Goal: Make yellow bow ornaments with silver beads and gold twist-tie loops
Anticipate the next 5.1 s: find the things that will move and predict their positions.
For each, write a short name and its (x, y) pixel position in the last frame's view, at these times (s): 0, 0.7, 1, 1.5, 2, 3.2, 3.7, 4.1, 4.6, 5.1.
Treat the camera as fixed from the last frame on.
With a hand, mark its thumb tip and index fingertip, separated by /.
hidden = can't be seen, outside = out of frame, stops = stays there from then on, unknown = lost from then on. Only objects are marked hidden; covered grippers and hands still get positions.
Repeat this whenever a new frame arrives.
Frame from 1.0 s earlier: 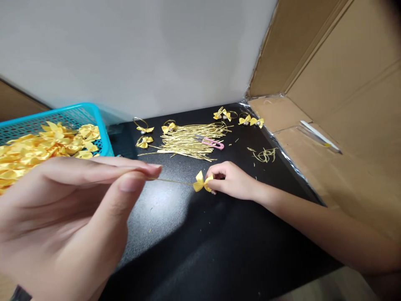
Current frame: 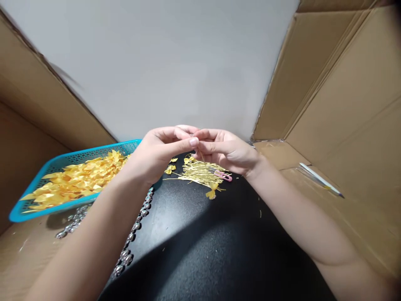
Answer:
yellow satin bow with silver bead: (213, 191) (212, 163) (215, 168) (217, 174) (217, 176) (218, 192) (222, 197) (219, 197) (221, 197) (221, 203)
needle with gold thread: (198, 150) (196, 115) (203, 113) (208, 111) (213, 110) (218, 116) (215, 121) (214, 121) (216, 120) (215, 123)
left hand: (202, 141)/(189, 147) (217, 176)/(214, 164) (217, 172)/(219, 170) (222, 184)/(226, 173) (220, 177)/(224, 177) (224, 200)/(224, 198) (225, 197)/(227, 201) (226, 208)/(224, 197) (222, 196)/(225, 203) (224, 203)/(226, 209)
right hand: (192, 148)/(194, 140) (194, 121)/(190, 119) (201, 119)/(198, 117) (204, 116)/(201, 114) (210, 113)/(207, 113) (216, 116)/(214, 115) (214, 122)/(211, 121) (214, 122)/(210, 120) (214, 122)/(211, 121) (213, 126)/(210, 125)

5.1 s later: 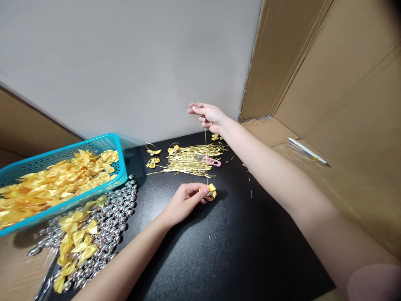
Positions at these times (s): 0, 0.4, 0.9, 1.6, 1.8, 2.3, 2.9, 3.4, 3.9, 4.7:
yellow satin bow with silver bead: (209, 191) (210, 192) (210, 196) (198, 185) (200, 186) (206, 192) (202, 190) (206, 193) (206, 197) (193, 216)
needle with gold thread: (194, 105) (196, 109) (196, 113) (200, 107) (201, 109) (203, 115) (206, 114) (200, 113) (197, 111) (186, 134)
left hand: (212, 191)/(216, 196) (215, 200)/(216, 196) (215, 202)/(215, 206) (201, 190)/(203, 183) (203, 194)/(204, 179) (203, 192)/(210, 184) (203, 192)/(198, 192) (206, 195)/(202, 196) (204, 199)/(202, 203) (197, 231)/(197, 229)
right hand: (192, 109)/(188, 107) (195, 112)/(191, 111) (196, 115)/(191, 113) (200, 106)/(196, 105) (201, 108)/(198, 107) (203, 115)/(200, 113) (205, 115)/(202, 113) (199, 114)/(195, 112) (198, 111)/(194, 109) (184, 136)/(182, 134)

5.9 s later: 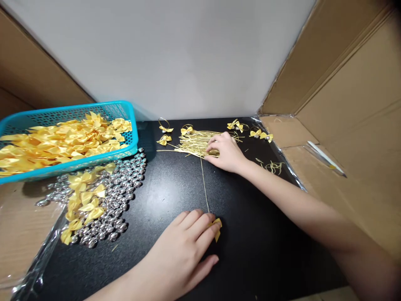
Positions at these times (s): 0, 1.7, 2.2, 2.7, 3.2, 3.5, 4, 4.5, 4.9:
gold twist tie: (168, 151) (147, 157) (204, 160) (199, 149) (205, 148) (204, 148) (203, 149) (204, 148) (205, 145)
left hand: (216, 253)/(224, 226) (131, 167)/(117, 175) (200, 161)/(201, 164) (193, 140)/(194, 139) (202, 151)/(203, 153) (197, 155)/(200, 154) (193, 153)/(193, 157) (191, 146)/(192, 148) (198, 147)/(196, 148)
right hand: (205, 156)/(206, 154) (201, 147)/(195, 139) (207, 167)/(199, 154) (210, 152)/(209, 153) (212, 149)/(211, 154) (219, 148)/(216, 150) (218, 150)/(215, 152) (221, 152)/(217, 157) (218, 150)/(214, 153)

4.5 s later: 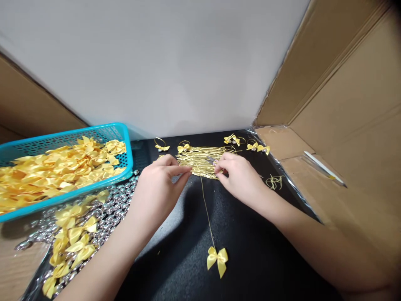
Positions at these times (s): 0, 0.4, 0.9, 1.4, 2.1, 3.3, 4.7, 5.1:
gold twist tie: (202, 171) (203, 168) (200, 163) (201, 168) (202, 171) (209, 177) (226, 191) (231, 284)
left hand: (190, 170)/(191, 171) (197, 171)/(195, 171) (192, 159)/(185, 159) (198, 165)/(190, 166) (202, 169)/(192, 171) (206, 177)/(202, 170) (205, 236)/(202, 234) (216, 249)/(216, 255)
right hand: (220, 172)/(216, 177) (217, 170)/(214, 174) (209, 161)/(218, 160) (209, 166)/(216, 163) (210, 167)/(217, 165) (208, 174)/(216, 169) (221, 190)/(228, 181) (234, 266)/(232, 275)

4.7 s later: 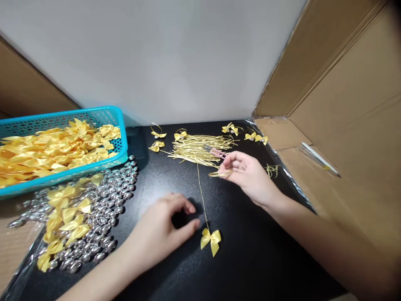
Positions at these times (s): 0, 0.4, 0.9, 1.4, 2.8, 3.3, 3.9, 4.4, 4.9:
yellow satin bow with silver bead: (211, 240) (213, 241) (216, 222) (212, 218) (210, 213) (210, 214) (208, 212) (204, 188) (203, 191)
gold twist tie: (221, 174) (222, 261) (226, 242) (218, 228) (212, 226) (210, 227) (209, 221) (210, 186) (210, 189)
left hand: (199, 218)/(196, 216) (210, 230)/(209, 236) (213, 220)/(207, 228) (211, 219)/(205, 215) (210, 222)/(206, 214) unknown
right hand: (216, 173)/(224, 165) (226, 245)/(223, 252) (226, 230)/(228, 233) (221, 218)/(220, 218) (218, 218)/(218, 219) (215, 220)/(213, 212) (213, 214)/(213, 215) (202, 193)/(210, 181) (201, 197)/(210, 185)

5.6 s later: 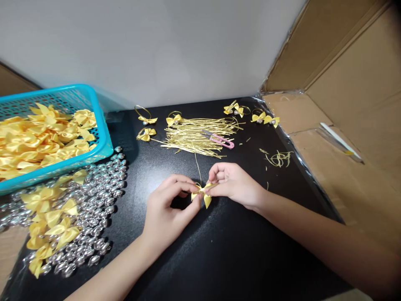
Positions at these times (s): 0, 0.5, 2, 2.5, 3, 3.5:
yellow satin bow with silver bead: (202, 194) (202, 196) (201, 196) (200, 199) (203, 202) (204, 203)
needle with gold thread: hidden hidden hidden (195, 140) (196, 168) (199, 192)
gold twist tie: (206, 187) (199, 184) (198, 186) (196, 188) (201, 194) (197, 191)
left hand: (199, 195)/(201, 196) (200, 189)/(194, 190) (196, 198)/(194, 203) (197, 199)/(195, 206) (200, 204)/(198, 209) (205, 204)/(200, 211)
right hand: (201, 197)/(212, 183) (202, 199)/(211, 184) (196, 144)/(199, 145) (198, 143)/(197, 146) (196, 173)/(197, 178) (200, 199)/(202, 203)

